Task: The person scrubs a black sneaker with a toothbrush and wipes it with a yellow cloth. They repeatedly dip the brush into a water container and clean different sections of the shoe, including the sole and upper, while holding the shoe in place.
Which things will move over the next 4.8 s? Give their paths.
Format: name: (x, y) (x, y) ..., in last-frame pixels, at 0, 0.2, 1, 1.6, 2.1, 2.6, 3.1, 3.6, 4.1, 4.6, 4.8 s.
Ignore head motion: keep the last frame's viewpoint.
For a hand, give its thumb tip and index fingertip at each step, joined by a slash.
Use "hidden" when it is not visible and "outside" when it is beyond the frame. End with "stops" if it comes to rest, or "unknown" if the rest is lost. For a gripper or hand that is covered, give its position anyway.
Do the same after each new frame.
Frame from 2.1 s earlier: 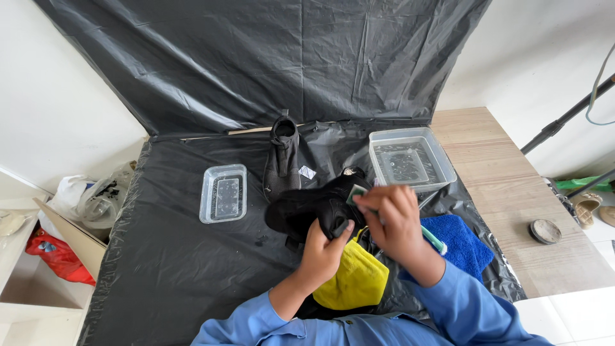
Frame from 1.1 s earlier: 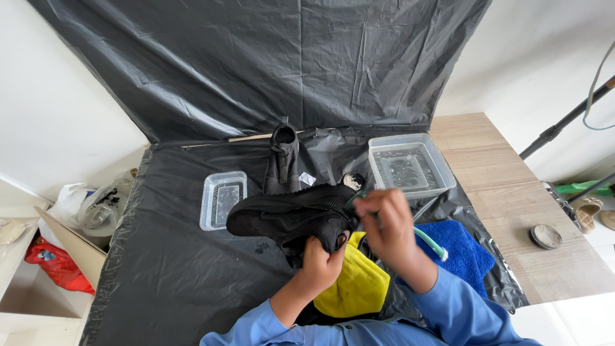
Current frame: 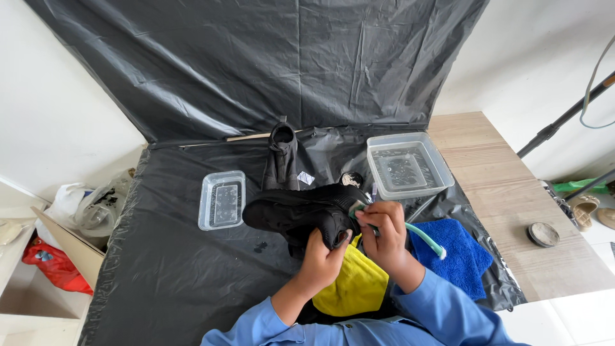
black sneaker: (304, 211) (311, 210) (303, 216) (303, 214) (306, 218) (309, 221) (312, 221) (313, 222) (310, 218) (312, 211) (312, 212)
small green and white sponge: (357, 209) (357, 233) (328, 204) (337, 203) (331, 203) (338, 197) (344, 199) (351, 200) (346, 206) (353, 228) (349, 225)
left hand: (351, 239)/(352, 222) (340, 234)/(338, 229) (337, 231)/(335, 216) (339, 231)/(340, 221) (335, 232)/(337, 217) (338, 236)/(339, 218) (338, 242)/(339, 226) (340, 250)/(343, 242) (324, 254)/(328, 248) (312, 232)/(307, 212) (311, 230)/(306, 209)
right hand: (364, 223)/(361, 222) (362, 240)/(358, 239) (339, 207)/(333, 206) (346, 215)/(344, 213) (340, 210)/(338, 208) (342, 202)/(342, 201) (350, 202)/(348, 198) (353, 203)/(353, 202) (350, 214)/(342, 212) (358, 239)/(358, 243) (355, 235)/(353, 235)

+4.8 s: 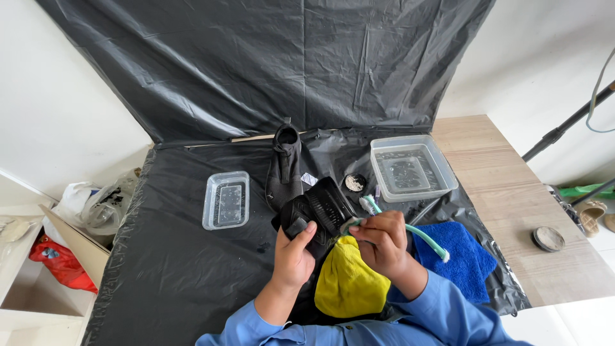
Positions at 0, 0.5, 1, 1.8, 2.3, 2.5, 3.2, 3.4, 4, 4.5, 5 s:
black sneaker: (315, 213) (318, 214) (308, 208) (302, 208) (298, 211) (308, 204) (313, 194) (310, 199) (307, 193) (320, 193) (305, 189)
small green and white sponge: (352, 226) (345, 224) (360, 255) hidden hidden hidden hidden hidden hidden hidden hidden
yellow cloth: (352, 280) (352, 280) (352, 280) (355, 251) (346, 244) (344, 261) (371, 261) (363, 259) (355, 273) (365, 248) (335, 235)
left hand: (314, 231)/(308, 211) (323, 232)/(320, 215) (312, 251)/(313, 218) (336, 248)/(332, 241) (332, 233)/(324, 247) (324, 229)/(327, 226) (338, 253)/(345, 237) (335, 253)/(338, 241) (321, 222)/(306, 198) (352, 253)/(339, 219) (334, 238)/(324, 223)
right hand: (357, 236)/(356, 236) (354, 239)/(347, 235) (360, 256)/(360, 252) (353, 233)/(371, 223) (357, 238)/(365, 237) (343, 259)/(361, 253) (371, 255)/(386, 237) (366, 253)/(369, 218) (357, 268)/(374, 252) (372, 219)/(370, 218) (354, 242)/(350, 226)

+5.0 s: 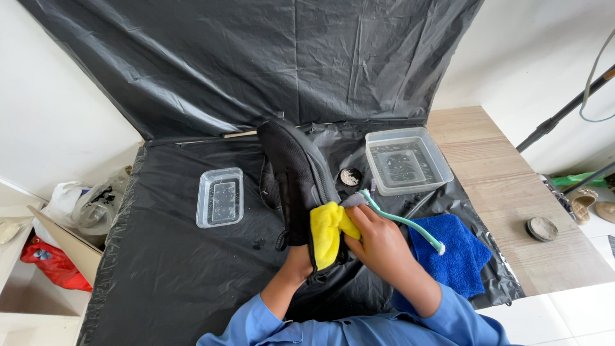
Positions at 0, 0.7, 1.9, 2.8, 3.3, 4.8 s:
black sneaker: (300, 185) (306, 189) (319, 192) (295, 188) (335, 212) (324, 224)
yellow cloth: (331, 231) (345, 236) (364, 229) (341, 274) stops
left hand: (330, 234)/(320, 219) (337, 222)/(314, 200) (352, 243)/(344, 218) (275, 191)/(287, 182) (307, 205)/(333, 198) (333, 253)/(338, 183)
right hand: (349, 238)/(346, 222) (355, 214)/(357, 196) (366, 209)/(364, 196) (341, 270)/(349, 236) (353, 250)/(369, 200) (386, 161)/(399, 162)

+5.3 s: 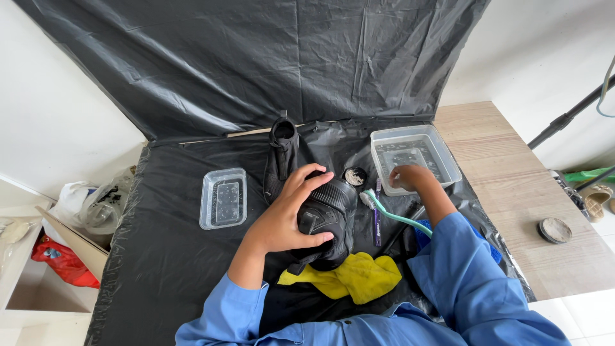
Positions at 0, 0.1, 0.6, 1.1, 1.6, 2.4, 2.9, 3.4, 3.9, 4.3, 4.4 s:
black sneaker: (323, 221) (322, 220) (315, 215) (315, 218) stops
left hand: (332, 246)/(334, 182) (330, 244)/(331, 181) (325, 240)/(327, 180) (327, 243)/(324, 184) (325, 242)/(321, 184) (321, 242)/(315, 183) (320, 243)/(312, 184) (327, 244)/(322, 185) (325, 244)/(318, 186) (323, 244)/(310, 180) (323, 245)/(310, 180)
right hand: (389, 189)/(389, 185) (395, 173)/(391, 173) (394, 164)/(397, 172) (397, 174)/(396, 168) (400, 172)/(391, 157) (360, 172)/(359, 169) (361, 164)/(364, 160) (361, 169)/(362, 166) (359, 168)/(362, 165) (374, 167)/(368, 162) (375, 178)/(367, 164)

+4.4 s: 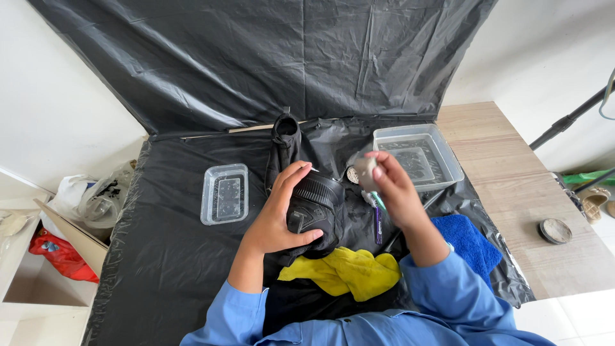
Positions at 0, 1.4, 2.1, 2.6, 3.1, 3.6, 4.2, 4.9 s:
black sneaker: (313, 213) (316, 217) (329, 213) (337, 215) (332, 219) (313, 213) (311, 207) (312, 205)
small green and white sponge: (366, 173) (335, 191) (334, 188) (338, 189) (343, 186) (338, 195) (335, 221) (334, 235)
left hand: (324, 241)/(313, 175) (327, 237)/(317, 176) (347, 236)/(307, 165) (356, 239)/(319, 173) (349, 243)/(329, 178) (316, 223)/(315, 170) (301, 210)/(312, 159) (296, 209)/(313, 157)
right hand: (377, 175)/(369, 161) (338, 200)/(337, 196) (342, 198)/(336, 197) (344, 201)/(338, 196) (348, 197)/(345, 188) (340, 206)/(345, 207) (338, 228)/(335, 230) (339, 244)/(334, 242)

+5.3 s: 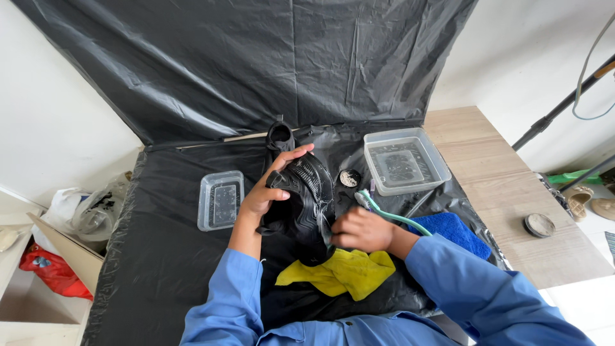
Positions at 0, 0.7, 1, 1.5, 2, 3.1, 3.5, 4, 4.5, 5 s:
small green and white sponge: (333, 238) (331, 157) (333, 188) (327, 205) (320, 252) (323, 223) (324, 212) (322, 158) (330, 186) (323, 215)
left hand: (289, 206)/(307, 159) (315, 221)/(305, 206) (311, 204)/(313, 192) (304, 189)/(308, 177) (295, 184)/(298, 171) (299, 189)/(302, 176) (300, 194)/(303, 182) (304, 198)/(307, 188) (313, 200)/(312, 186) (302, 193)/(303, 181)
right hand: (340, 251)/(334, 246) (341, 163)/(337, 163) (338, 196)/(341, 193) (333, 217)/(328, 210) (328, 265)/(322, 260) (328, 236)/(325, 230) (331, 225)/(327, 218) (325, 167)/(332, 164) (333, 196)/(337, 192) (327, 223)/(330, 220)

